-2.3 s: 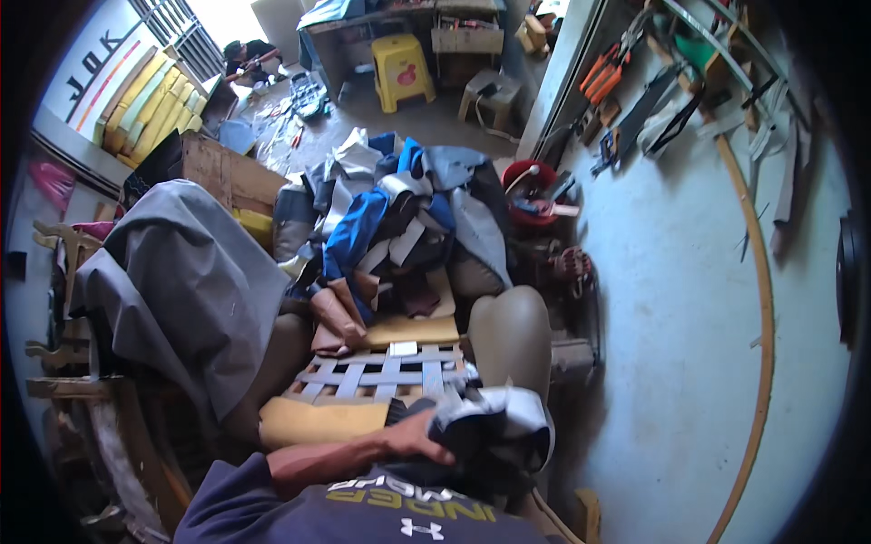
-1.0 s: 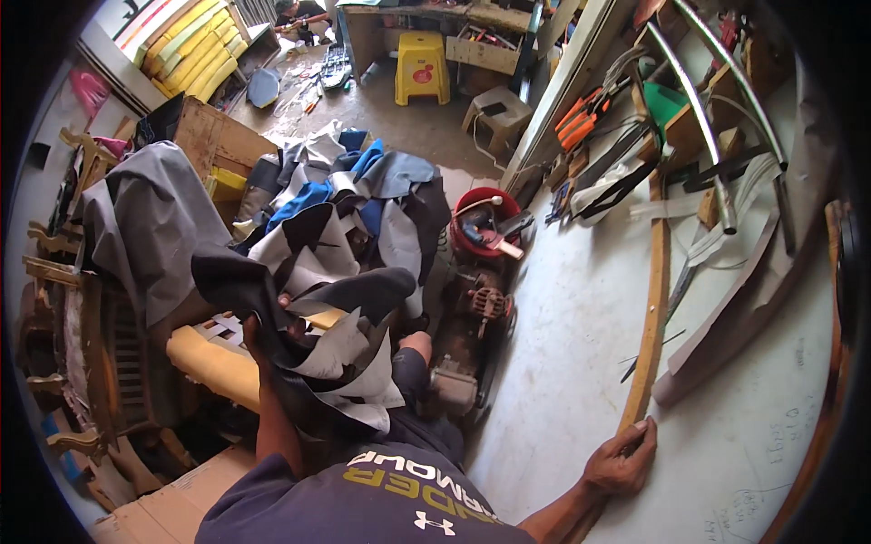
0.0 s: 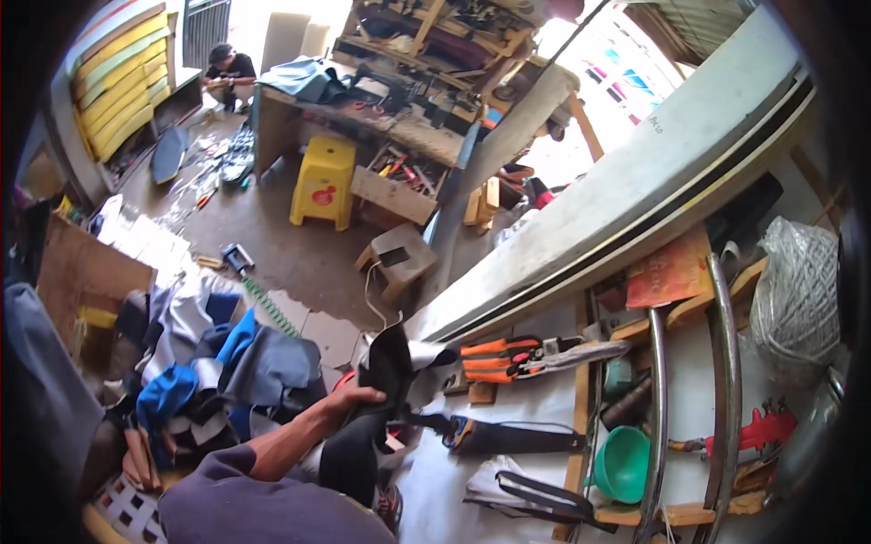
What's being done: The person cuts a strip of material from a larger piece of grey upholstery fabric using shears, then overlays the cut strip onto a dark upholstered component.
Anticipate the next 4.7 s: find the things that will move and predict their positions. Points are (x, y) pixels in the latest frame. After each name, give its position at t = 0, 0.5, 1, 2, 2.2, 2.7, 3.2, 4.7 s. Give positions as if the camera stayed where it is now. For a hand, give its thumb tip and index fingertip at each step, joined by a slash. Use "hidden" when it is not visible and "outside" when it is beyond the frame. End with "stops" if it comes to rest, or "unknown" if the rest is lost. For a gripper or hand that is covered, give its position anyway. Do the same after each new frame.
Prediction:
black vinyl piece with pale grey backing: hidden hidden (334, 300) (243, 210) (267, 197) (329, 93) (222, 138) (176, 152)
bundle of black and grey vinyl offcuts: (381, 408) (335, 380) (308, 363) (259, 279) (280, 266) (200, 397) (182, 370) (182, 370)
left hand: (381, 400)/(393, 389) (335, 363)/(348, 354) (288, 341)/(301, 328) (263, 236)/(257, 238) (269, 229)/(263, 228) (141, 376)/(143, 401) (233, 129)/(218, 131) (174, 213)/(171, 215)
right hand: outside (552, 516)/(591, 520) (361, 315)/(367, 266) (270, 207)/(267, 215) (282, 198)/(277, 201) (326, 92)/(326, 92) (221, 137)/(221, 138) (181, 118)/(179, 121)

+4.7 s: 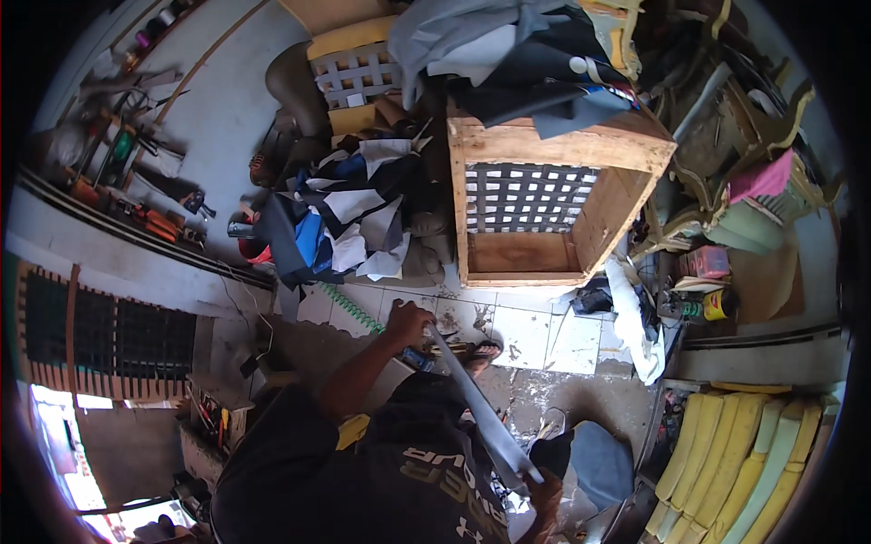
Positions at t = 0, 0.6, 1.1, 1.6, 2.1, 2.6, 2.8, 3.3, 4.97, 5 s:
black vinyl piece with pale grey backing: (483, 415) (468, 368) (486, 385) (484, 376) (499, 368) (525, 340) (546, 404) (566, 409) (573, 380) (570, 378)
long dark vinyl scrap: hidden hidden (351, 170) (293, 134) (269, 82) hidden hidden hidden hidden hidden
left hand: (425, 325)/(432, 323) (383, 270)/(386, 259) (337, 179)/(342, 172) (280, 143)/(278, 129) (249, 67)/(249, 59) (525, 394)/(558, 377) (538, 386)/(538, 371) (598, 371)/(598, 359) (559, 392)/(566, 395) (558, 392)/(564, 394)
right hand: (520, 474)/(530, 472) (524, 433)/(531, 443) (522, 420)/(520, 432) (512, 409)/(513, 417) (525, 413)/(526, 418) (528, 375)/(530, 374) (561, 422)/(569, 414) (526, 470)/(530, 467) (539, 414)/(546, 419) (536, 413)/(544, 420)

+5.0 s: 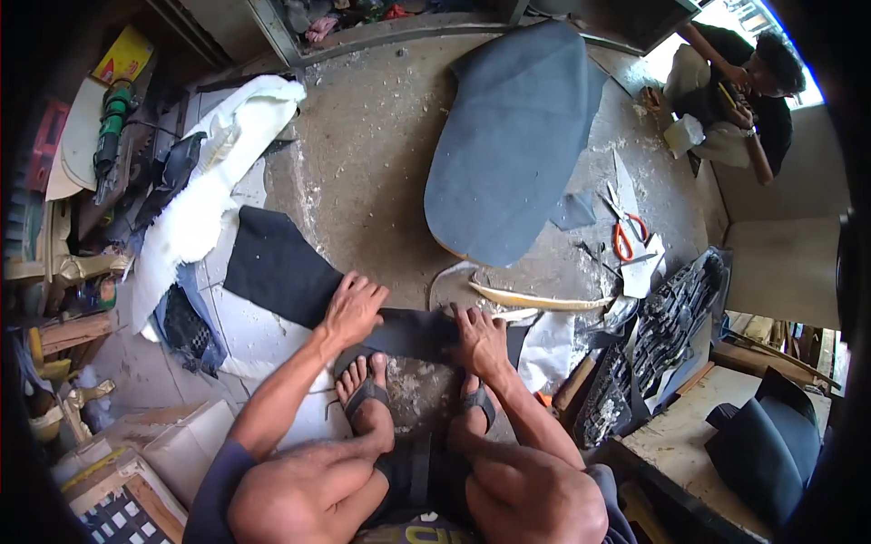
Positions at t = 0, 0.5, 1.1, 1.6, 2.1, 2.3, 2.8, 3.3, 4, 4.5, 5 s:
black vinyl piece with pale grey backing: (340, 302) (401, 274) (411, 240) (375, 234) (390, 175) (293, 201) (242, 250) (305, 288) (177, 264) (355, 309) (322, 233)
left hand: (381, 312)/(383, 292) (399, 279)/(396, 265) (409, 243)/(404, 225) (450, 287)/(458, 263) (260, 149)/(259, 136) (177, 158)/(153, 125) (124, 268)/(100, 229) (242, 244)/(241, 205) unknown
right hand: (450, 340)/(459, 313) (484, 316)/(489, 298) (498, 287)/(503, 281) (488, 301)/(496, 298) (504, 306)/(506, 285) (429, 356)/(422, 305) (298, 283)/(322, 141) (352, 331)/(361, 247) (367, 306)/(368, 286) (482, 341)/(487, 333) (382, 139)/(377, 106)

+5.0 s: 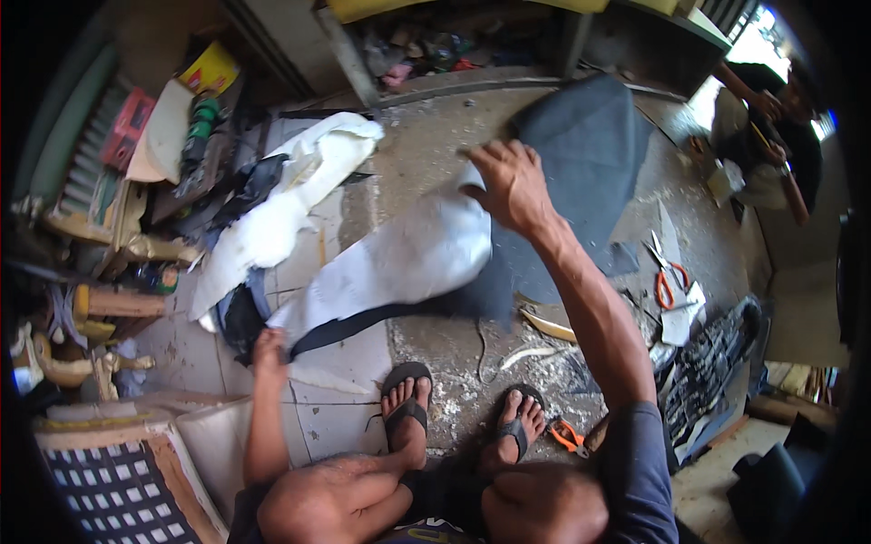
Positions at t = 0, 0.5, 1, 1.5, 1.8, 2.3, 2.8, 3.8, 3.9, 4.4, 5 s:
black vinyl piece with pale grey backing: (401, 265) (426, 263) (465, 276) (469, 282) (472, 283) (475, 285) (476, 280) (476, 287) (477, 288) (492, 291) (476, 289)
orange-handled shears: (667, 276) (667, 276) (667, 276) (667, 276) (667, 276) (667, 276) (667, 276) (667, 276) (667, 276) (667, 276) (677, 305)
dark grey upholstered motorcycle seat: (582, 177) (601, 192) (632, 198) stops
left hand: (281, 333)/(285, 328) (413, 377)/(415, 372) (488, 367)/(479, 372) (407, 242)/(401, 224) (416, 231)/(408, 222) (416, 234)/(408, 228) (420, 229)/(411, 220) (418, 227)/(412, 220) (419, 227)/(413, 220) (471, 279)/(478, 265) (535, 384)/(536, 374)
right hand: (469, 187)/(467, 159) (529, 289)/(533, 277) (535, 365)/(552, 342) (540, 373)/(544, 361) (542, 368)/(551, 363) (538, 370)/(549, 364) (544, 371)/(553, 365) (542, 379)/(547, 368) (542, 380)/(546, 370) (661, 342)/(664, 334) (676, 306)/(682, 318)

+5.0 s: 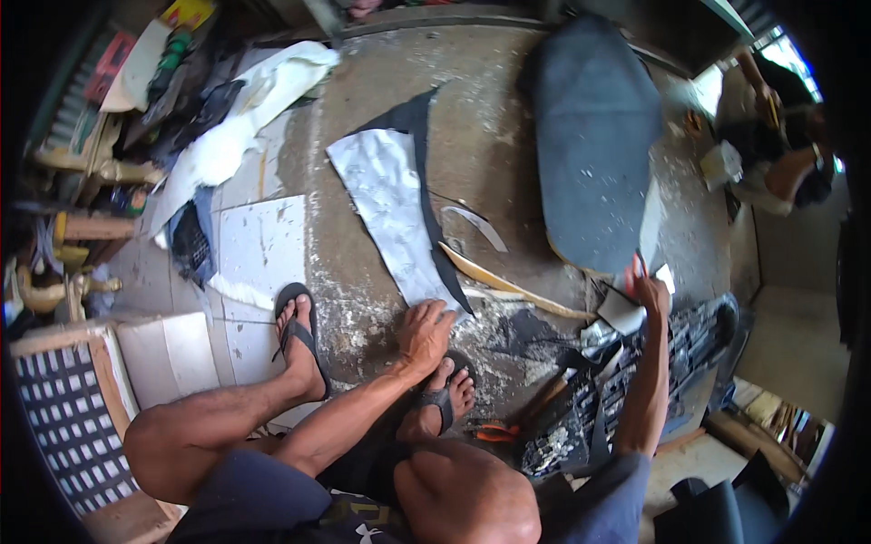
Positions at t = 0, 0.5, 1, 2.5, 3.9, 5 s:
orange-handled shears: (636, 272) (574, 365) (482, 373) (474, 354) (456, 336) (444, 321)
left hand: (449, 325)/(452, 314) (453, 325)/(451, 320) (453, 325)/(449, 318) (456, 333)/(459, 323) (441, 320)/(439, 316) (423, 319)/(419, 316)
right hand: (637, 275)/(643, 291) (567, 366)/(577, 354) (484, 378)/(501, 373) (471, 361)/(492, 360) (454, 345)/(477, 350) (443, 332)/(461, 337)

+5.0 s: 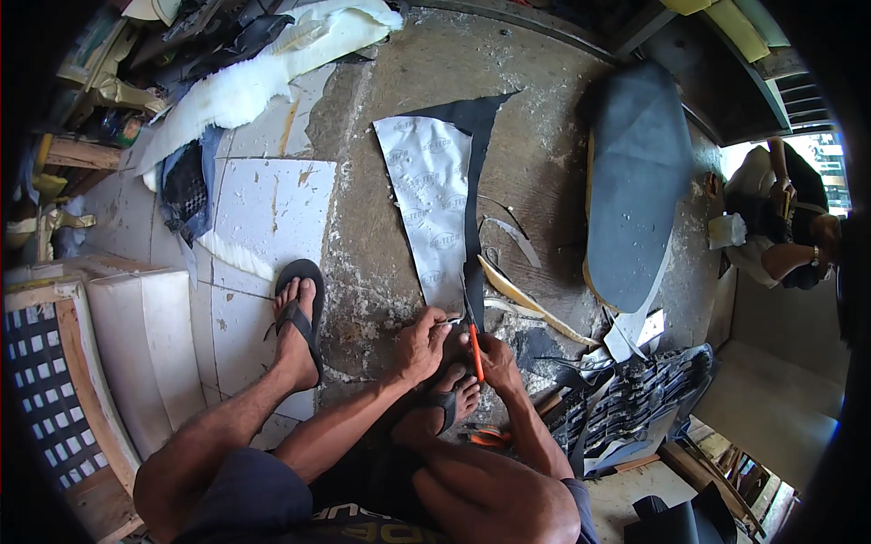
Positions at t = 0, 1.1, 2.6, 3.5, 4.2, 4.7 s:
orange-handled shears: (472, 330) (462, 320) (462, 323) (459, 286) (457, 269) (457, 266)
left hand: (446, 324)/(442, 319) (412, 237)/(401, 243) (433, 241)/(424, 205) (430, 239)/(417, 204) (435, 242)/(424, 208) (389, 163)/(380, 160)
right hand: (462, 338)/(470, 343) (453, 328)/(457, 342) (448, 326)/(459, 339) (447, 293)/(461, 305) (449, 272)/(460, 293) (446, 269)/(457, 290)

